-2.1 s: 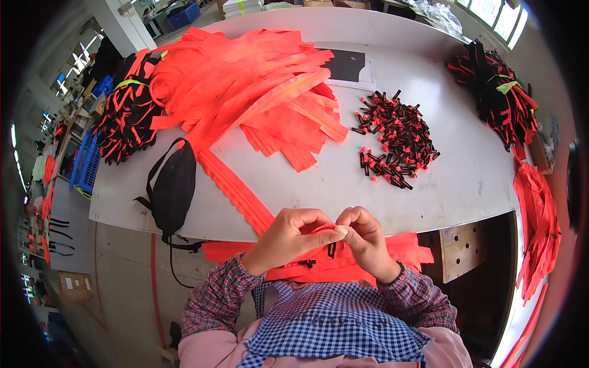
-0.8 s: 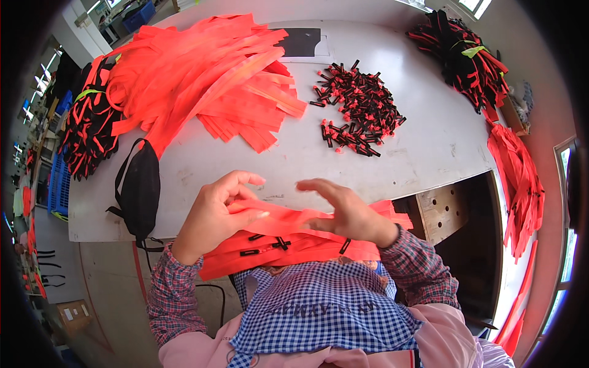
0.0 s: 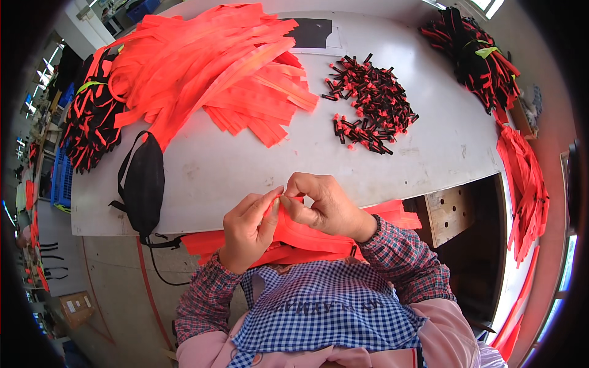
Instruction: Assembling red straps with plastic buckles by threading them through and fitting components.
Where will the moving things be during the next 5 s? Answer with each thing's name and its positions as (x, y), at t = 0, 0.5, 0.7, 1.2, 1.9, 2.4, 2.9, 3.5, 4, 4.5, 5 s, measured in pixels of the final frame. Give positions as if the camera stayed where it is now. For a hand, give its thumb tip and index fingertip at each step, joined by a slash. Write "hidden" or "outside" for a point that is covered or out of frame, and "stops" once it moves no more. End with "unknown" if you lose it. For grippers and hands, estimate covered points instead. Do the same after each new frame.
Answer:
red zipper strap: (313, 241) (322, 239) (324, 238) (325, 237) (325, 239) (324, 240) (323, 241) (329, 240) (324, 246) stops
red slider with black pull tab: (353, 250) (357, 247) (359, 246) (361, 245) (361, 251) (361, 252) (365, 252) (369, 251) hidden hidden hidden
red slider with black pull tab: hidden hidden hidden (343, 166) (307, 196) (305, 199) (296, 212) (299, 222) (296, 217) (293, 222) (294, 232)
left hand: (276, 204)/(278, 184) (278, 201)/(280, 187) (276, 201)/(275, 188) (285, 192)/(285, 180) (300, 203)/(300, 192) (298, 203)/(300, 190) (292, 205)/(293, 177) (300, 214)/(304, 192) (295, 217)/(298, 207) (297, 225)/(298, 218) (298, 225)/(297, 218)
right hand: (286, 202)/(292, 201) (321, 137)/(324, 135) (336, 115)/(340, 114) (350, 143)/(337, 151) (315, 198)/(308, 185) (314, 202)/(311, 186) (311, 202)/(303, 203) (312, 207)/(318, 212) (306, 229)/(305, 212) (303, 234)/(301, 219) (304, 235)/(306, 222)

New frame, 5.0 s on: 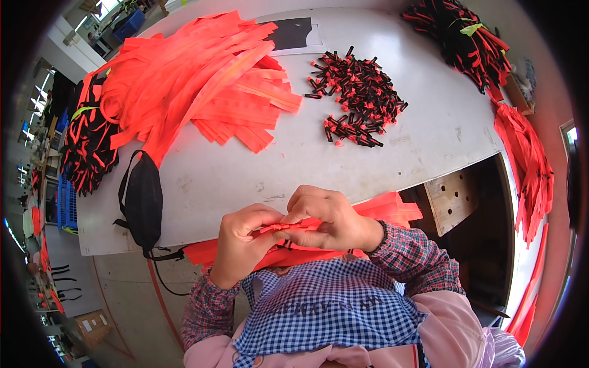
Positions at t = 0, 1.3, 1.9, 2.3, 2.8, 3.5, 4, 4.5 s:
red zipper strap: (311, 251) (253, 233) stops
red zipper strap: (208, 86) (208, 86) (208, 86) (226, 92) (176, 188) (224, 216) (247, 212) (236, 191)
red slider with black pull tab: (283, 236) hidden (272, 250) stops
left hand: (283, 229)/(282, 221) (276, 262)/(278, 239) (213, 137)/(206, 123) (219, 117)/(222, 102) (270, 179)/(263, 158) (180, 150)/(176, 150) (188, 130)/(187, 134) (179, 118)/(183, 121)
right hand: (287, 238)/(287, 225) (411, 213)/(414, 208) (368, 216)/(365, 205) (321, 199)/(321, 187) (261, 208)/(256, 201) (293, 257)/(278, 251) (312, 259)/(301, 258) (327, 195)/(309, 217)

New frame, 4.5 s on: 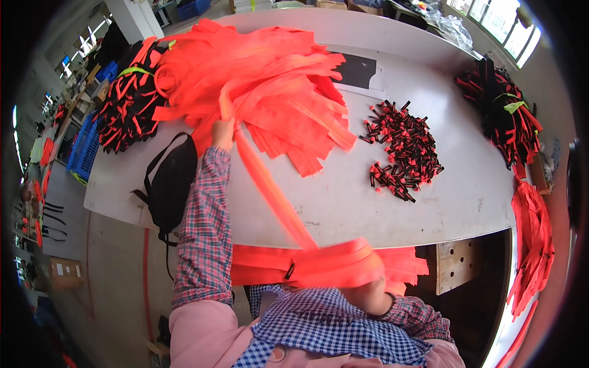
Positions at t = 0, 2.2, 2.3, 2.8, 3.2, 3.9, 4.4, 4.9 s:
red zipper strap: (281, 207) (311, 264) (307, 262) (237, 239) (300, 261) (319, 271) stops
red slider with black pull tab: hidden hidden hidden hidden (356, 182) (353, 235) stops
left hand: (233, 117)/(236, 120) (324, 248)/(328, 238) (307, 247)/(309, 235) (64, 258)/(52, 243) (307, 216)/(309, 202) (331, 239)/(342, 226) (328, 241)/(338, 229) (334, 238)/(340, 218)
right hand: (368, 235)/(348, 251) (323, 232)/(316, 234) (327, 228)/(321, 230) (371, 168)/(373, 167) (375, 178)/(370, 183) (346, 241)/(353, 229) (344, 246)/(347, 228) (344, 243)/(339, 230)

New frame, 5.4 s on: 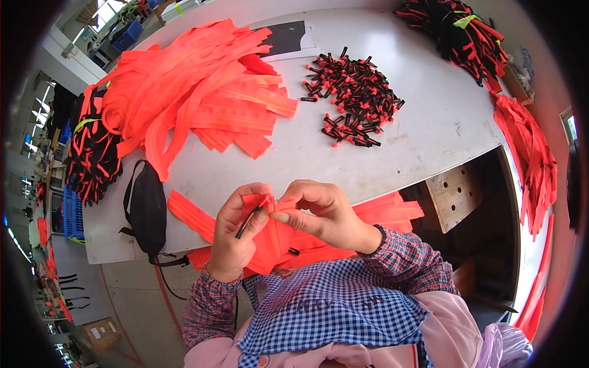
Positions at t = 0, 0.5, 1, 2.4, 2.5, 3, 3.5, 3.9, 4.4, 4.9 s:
red zipper strap: (267, 250) (270, 253) (273, 253) (266, 262) (266, 260) (297, 209) (318, 185) (251, 255) (262, 252) (284, 252)
red slider with black pull tab: (252, 217) (250, 221) (263, 227) (290, 240) (292, 232) (304, 233) (356, 188) (271, 267) (273, 262) (278, 258)
left hand: (265, 211)/(265, 186) (266, 216)/(272, 193) (282, 221)/(276, 190) (288, 224)/(288, 216) (291, 222)/(289, 215) (310, 226)/(303, 215) (201, 243)/(194, 236) (157, 205)/(154, 196) (257, 222)/(261, 209) (269, 233)/(272, 227)
right hand: (281, 220)/(278, 212) (285, 213)/(284, 214) (288, 212)/(279, 207) (287, 232)/(289, 219) (292, 222)/(291, 213) (379, 128)/(370, 134) (485, 120)/(472, 118) (334, 230)/(335, 215) (269, 217)/(269, 218) (275, 214)/(276, 224)

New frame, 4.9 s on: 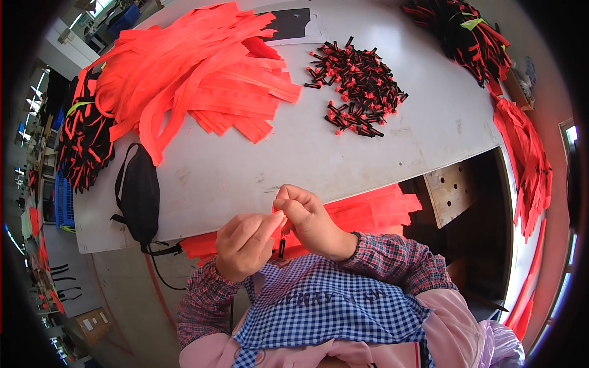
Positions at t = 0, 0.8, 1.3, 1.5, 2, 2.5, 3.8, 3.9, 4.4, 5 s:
red slider with black pull tab: hidden hidden (309, 202) (300, 198) (285, 192) (284, 193) (270, 222) (268, 225) (269, 230) (263, 239)
left hand: (273, 221)/(278, 214) (251, 202)/(250, 190) (273, 207)/(276, 194) (277, 207)/(279, 193) (277, 202)/(276, 192) (276, 203)/(275, 193) (264, 205)/(272, 186) (267, 207)/(275, 191) (269, 215)/(278, 201) (272, 226)/(274, 214)
right hand: (278, 201)/(279, 212) (326, 134)/(327, 132) (309, 174)/(294, 187) (305, 176)/(292, 187) (295, 180)/(288, 183) (291, 183)/(288, 190) (285, 205)/(278, 202) (285, 209)/(279, 208) (283, 209)/(278, 211) (278, 220)/(274, 221)

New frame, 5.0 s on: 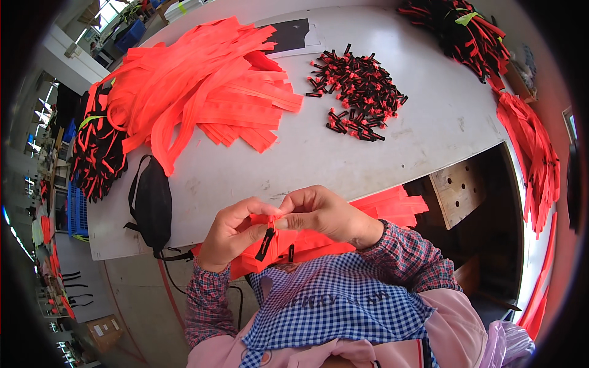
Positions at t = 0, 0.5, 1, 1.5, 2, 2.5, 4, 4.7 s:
red zipper strap: (283, 243) (280, 245) (278, 240) (272, 252) (274, 256) (276, 250) (281, 202) (308, 226)
red slider with black pull tab: (291, 252) (290, 251) (291, 250) (292, 253) (291, 256) (291, 253) (233, 257) hidden
red slider with black pull tab: (266, 240) (268, 243) (284, 220) (276, 241) (271, 240) (281, 235) hidden hidden
left hand: (273, 227)/(276, 216) (267, 226)/(271, 215) (268, 218)/(268, 199) (260, 236)/(260, 224) (267, 241)/(268, 232) (275, 233)/(273, 223) (238, 243)/(207, 240) (280, 238)/(286, 225)
right hand: (280, 222)/(277, 224) (277, 228)/(273, 231) (279, 212)/(274, 208) (279, 239)/(270, 225) (276, 249)/(271, 232) (280, 240)/(278, 225) (481, 80)/(464, 64) (388, 196)/(388, 185)

